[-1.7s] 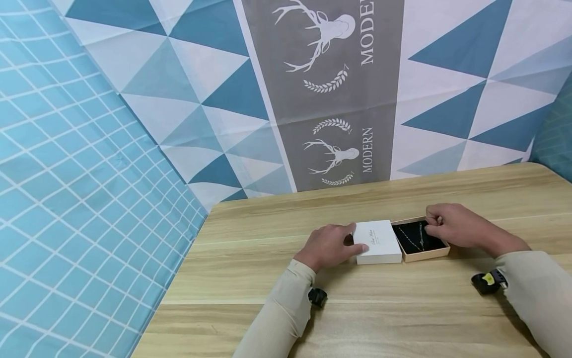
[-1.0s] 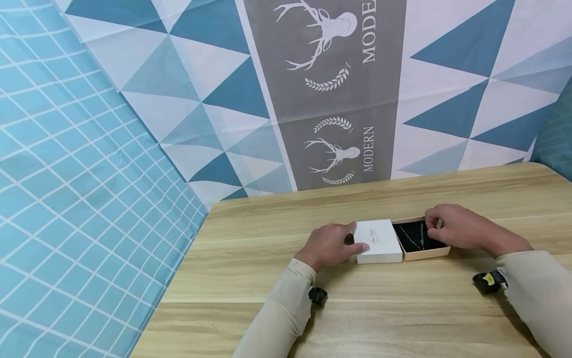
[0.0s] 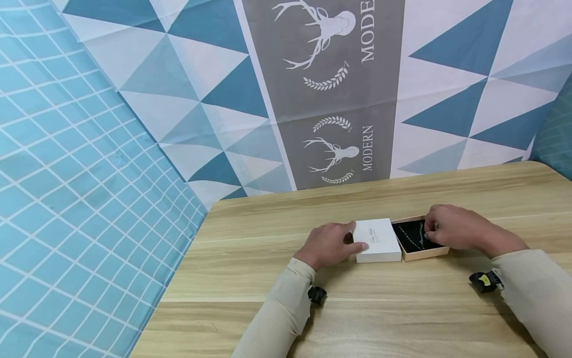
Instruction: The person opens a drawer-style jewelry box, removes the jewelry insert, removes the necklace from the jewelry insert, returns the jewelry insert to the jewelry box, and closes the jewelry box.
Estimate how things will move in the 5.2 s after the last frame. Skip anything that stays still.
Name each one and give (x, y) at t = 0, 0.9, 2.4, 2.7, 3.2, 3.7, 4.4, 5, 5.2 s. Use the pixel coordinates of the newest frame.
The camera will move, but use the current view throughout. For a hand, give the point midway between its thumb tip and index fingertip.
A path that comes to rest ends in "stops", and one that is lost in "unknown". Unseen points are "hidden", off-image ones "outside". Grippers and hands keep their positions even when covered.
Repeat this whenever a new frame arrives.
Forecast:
black jewelry insert: (417, 236) (417, 236) (417, 229) (417, 227) (417, 223) (416, 220) (414, 216) (413, 210) (412, 208)
thin silver necklace: (416, 239) (416, 239) (418, 232) (417, 230) (417, 226) (415, 223) (412, 219) (411, 213) (410, 211)
right hand: (426, 237) (425, 236) (429, 227) (429, 224) (428, 219) (426, 216) (425, 212) (424, 207) (423, 206)

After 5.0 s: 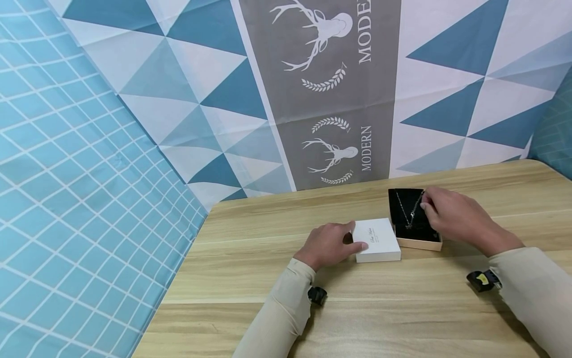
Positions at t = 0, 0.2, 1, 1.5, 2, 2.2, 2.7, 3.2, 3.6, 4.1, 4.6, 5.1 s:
black jewelry insert: (412, 210) (411, 208) (406, 200) (401, 199) (394, 202) (391, 203) (387, 204) (384, 204) (382, 205) (378, 205) (375, 205) (371, 207)
thin silver necklace: (409, 213) (408, 211) (403, 205) (398, 206) (391, 210) (389, 211) (385, 212) (382, 212) (379, 213) (375, 214) (371, 215) (369, 217)
left hand: (356, 242) (356, 243) (355, 243) (356, 242) (356, 242) (356, 242) (356, 238) (357, 233) (354, 228) (361, 232) (364, 233) (368, 235)
right hand: (423, 207) (421, 206) (418, 198) (414, 196) (408, 193) (405, 195) (400, 198) (398, 198) (395, 200) (393, 201) (390, 201) (388, 204)

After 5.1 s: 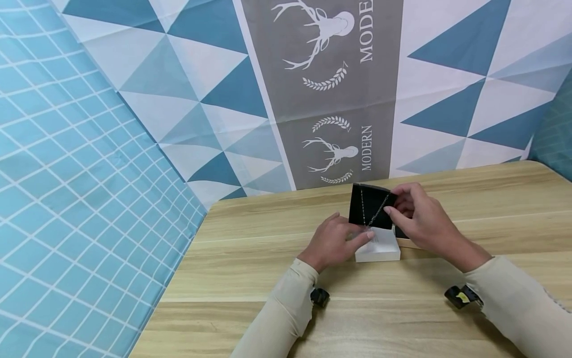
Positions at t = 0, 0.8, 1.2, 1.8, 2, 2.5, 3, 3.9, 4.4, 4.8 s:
black jewelry insert: (372, 207) (373, 206) (373, 207) (372, 212) (372, 214) (370, 218) (370, 218) (369, 221) stops
left hand: (368, 234) (366, 235) (361, 238) (359, 232) (363, 225) (361, 217) (355, 214) (351, 213) stops
right hand: (389, 204) (390, 204) (389, 205) (385, 208) (384, 209) (381, 213) (380, 214) (379, 217) stops

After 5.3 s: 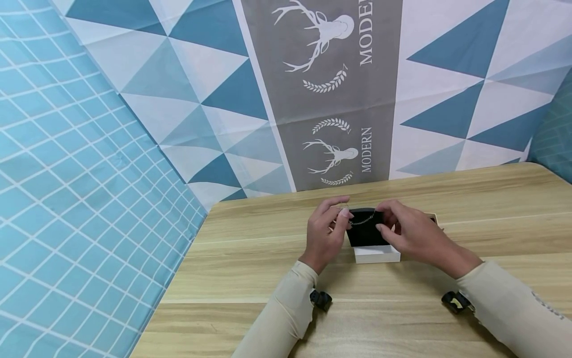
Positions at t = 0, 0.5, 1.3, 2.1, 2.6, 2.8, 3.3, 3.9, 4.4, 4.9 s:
black jewelry insert: (368, 227) (370, 229) (370, 241) (372, 253) (373, 259) (373, 261) (372, 262) (374, 253) (375, 247) (379, 239)
left hand: (345, 216) (339, 211) (339, 208) (339, 208) (338, 208) (338, 208) (339, 209) (338, 208) (335, 206) (333, 205)
right hand: (375, 221) (375, 217) (373, 223) (371, 232) (369, 238) (369, 239) (368, 240) (372, 231) (376, 225) (382, 219)

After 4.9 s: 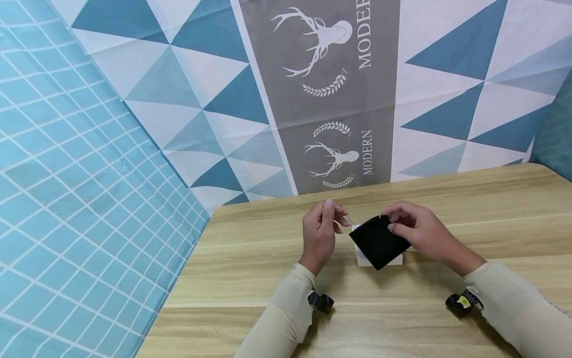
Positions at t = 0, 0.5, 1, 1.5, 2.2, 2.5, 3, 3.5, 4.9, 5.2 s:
thin silver necklace: (349, 222) (344, 229) (342, 228) (337, 227) (323, 231) (324, 231) (323, 232) (324, 237) stops
left hand: (333, 208) (329, 204) (324, 202) (316, 199) (309, 197) (305, 197) (307, 198) (308, 201) (314, 205) (316, 206)

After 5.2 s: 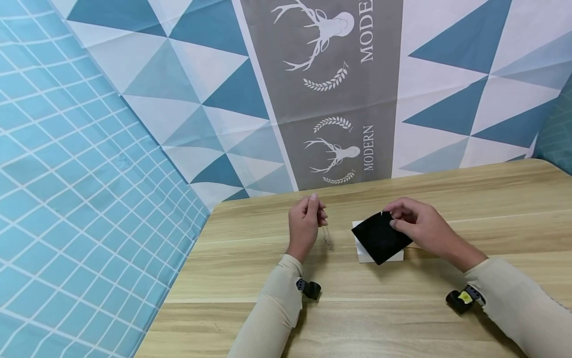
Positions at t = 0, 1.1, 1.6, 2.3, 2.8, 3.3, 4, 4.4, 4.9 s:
left hand: (317, 203) (317, 204) (319, 204) (320, 207) (321, 210) (325, 212) (325, 214) (327, 218) (324, 225)

